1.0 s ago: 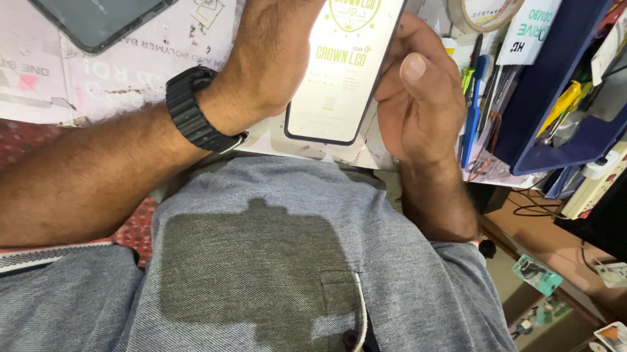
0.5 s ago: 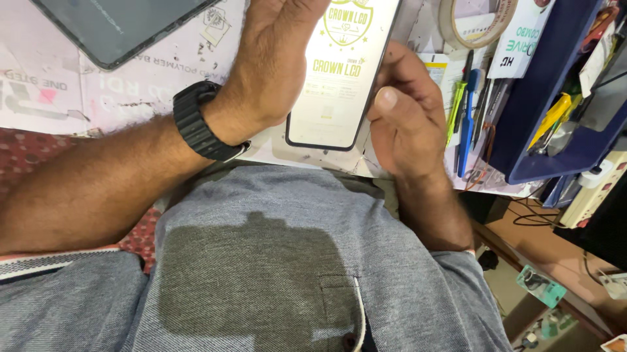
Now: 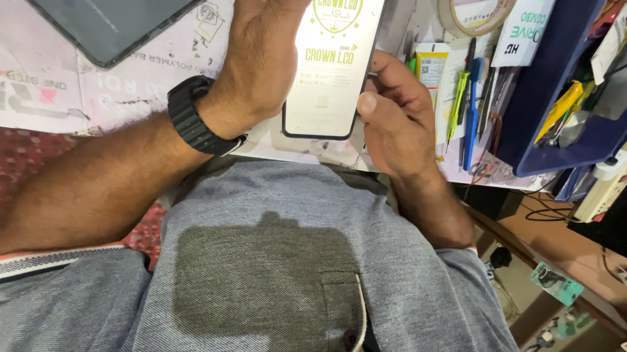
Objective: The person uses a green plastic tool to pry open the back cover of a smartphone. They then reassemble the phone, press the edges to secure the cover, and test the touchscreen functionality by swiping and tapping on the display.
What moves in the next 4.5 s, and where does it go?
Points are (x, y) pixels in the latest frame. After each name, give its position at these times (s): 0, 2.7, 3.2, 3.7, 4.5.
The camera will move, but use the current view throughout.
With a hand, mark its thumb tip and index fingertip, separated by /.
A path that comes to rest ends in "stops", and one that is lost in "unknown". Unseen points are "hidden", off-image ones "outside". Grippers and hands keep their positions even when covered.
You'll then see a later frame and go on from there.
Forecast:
right hand: (367, 100)/(350, 62) (367, 94)/(349, 62) (374, 89)/(351, 61) (379, 87)/(353, 58) (351, 96)/(343, 55)

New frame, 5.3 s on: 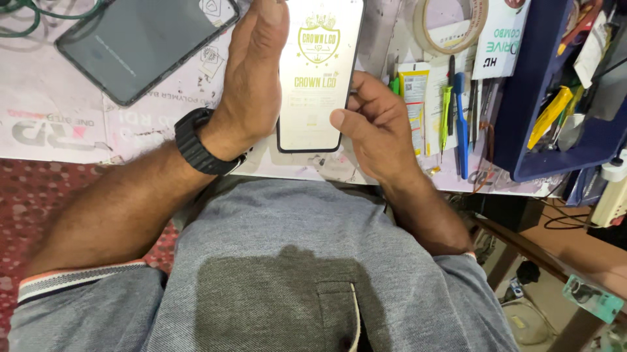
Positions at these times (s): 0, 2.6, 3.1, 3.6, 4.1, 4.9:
right hand: (336, 116)/(327, 79) (371, 92)/(338, 82) (364, 104)/(338, 81) (337, 94)/(330, 87) (362, 79)/(333, 80) (368, 86)/(346, 88)

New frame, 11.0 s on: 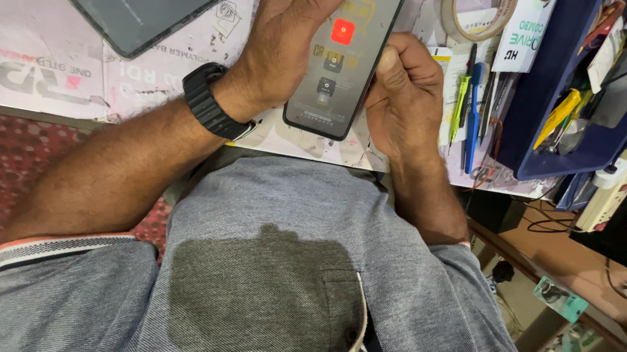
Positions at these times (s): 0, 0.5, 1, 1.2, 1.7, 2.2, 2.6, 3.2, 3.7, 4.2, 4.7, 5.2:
smartphone with printed screen film: (340, 49) (344, 47) (350, 47) (357, 46) (357, 46) (348, 42) (342, 25) (344, 36) (355, 52) (346, 59) stops
left hand: outside/(350, 18) (332, 6)/(343, 10) outside/(353, 23) outside/(393, 22) outside/(395, 27) outside/(395, 15) outside (361, 29)/(372, 6) (372, 52)/(385, 34) (370, 50)/(384, 41) (366, 49)/(377, 43) (367, 50)/(377, 38)
right hand: (393, 56)/(371, 48) (402, 61)/(378, 49) (366, 123)/(367, 53) (366, 119)/(376, 50) (351, 158)/(396, 101) (338, 168)/(386, 85) (353, 131)/(378, 65) (395, 96)/(391, 70) (402, 71)/(392, 64) (400, 65)/(387, 68) (396, 62)/(384, 62) (396, 63)/(383, 63)

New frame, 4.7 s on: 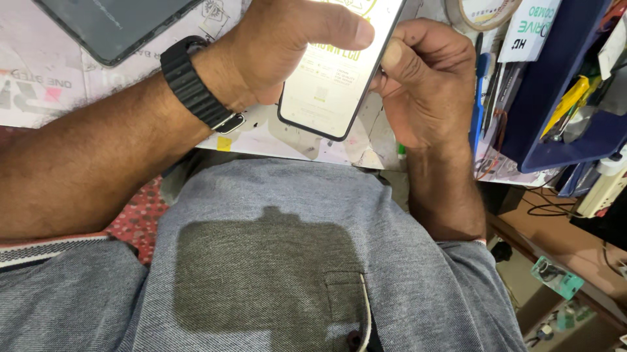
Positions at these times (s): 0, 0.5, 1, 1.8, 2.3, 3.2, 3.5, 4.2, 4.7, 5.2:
smartphone with printed screen film: (338, 43) (340, 44) (341, 41) (341, 41) (345, 31) (347, 27) (344, 27) (348, 26) stops
left hand: (363, 34)/(375, 28) (364, 35)/(375, 22) (364, 35)/(373, 17) (365, 34)/(376, 23) outside/(380, 27) outside/(353, 4) outside/(348, 11) outside/(346, 10) outside/(353, 3) outside/(355, 4)
right hand: (395, 48)/(382, 49) (396, 49)/(381, 50) (395, 47)/(379, 47) (396, 47)/(381, 43) (405, 35)/(390, 39) (373, 30)/(385, 13) (385, 46)/(385, 26) (367, 37)/(383, 15) (380, 34)/(385, 17) (433, 26)/(392, 22)

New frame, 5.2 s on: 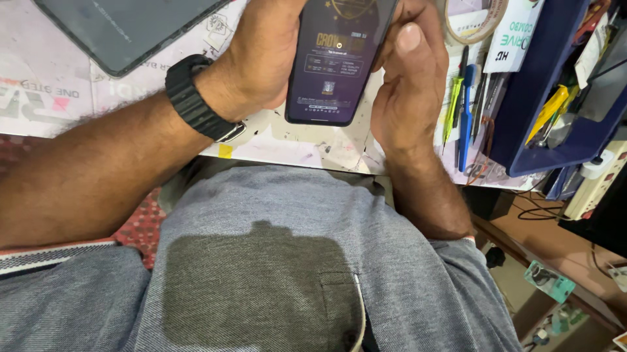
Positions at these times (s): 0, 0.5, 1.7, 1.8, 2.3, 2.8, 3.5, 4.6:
smartphone with printed screen film: (341, 37) (341, 35) (343, 17) (345, 11) (344, 18) (335, 20) (334, 18) (271, 47)
left hand: outside/(345, 18) outside/(342, 14) outside outside (337, 37)/outside (337, 53)/outside (341, 67)/outside (269, 35)/(266, 25)
right hand: (417, 38)/(380, 34) (426, 37)/(380, 34) (351, 83)/(358, 62) (357, 83)/(364, 61) (337, 83)/(360, 57) (314, 111)/(351, 56) (322, 121)/(353, 59) (427, 53)/(427, 66)

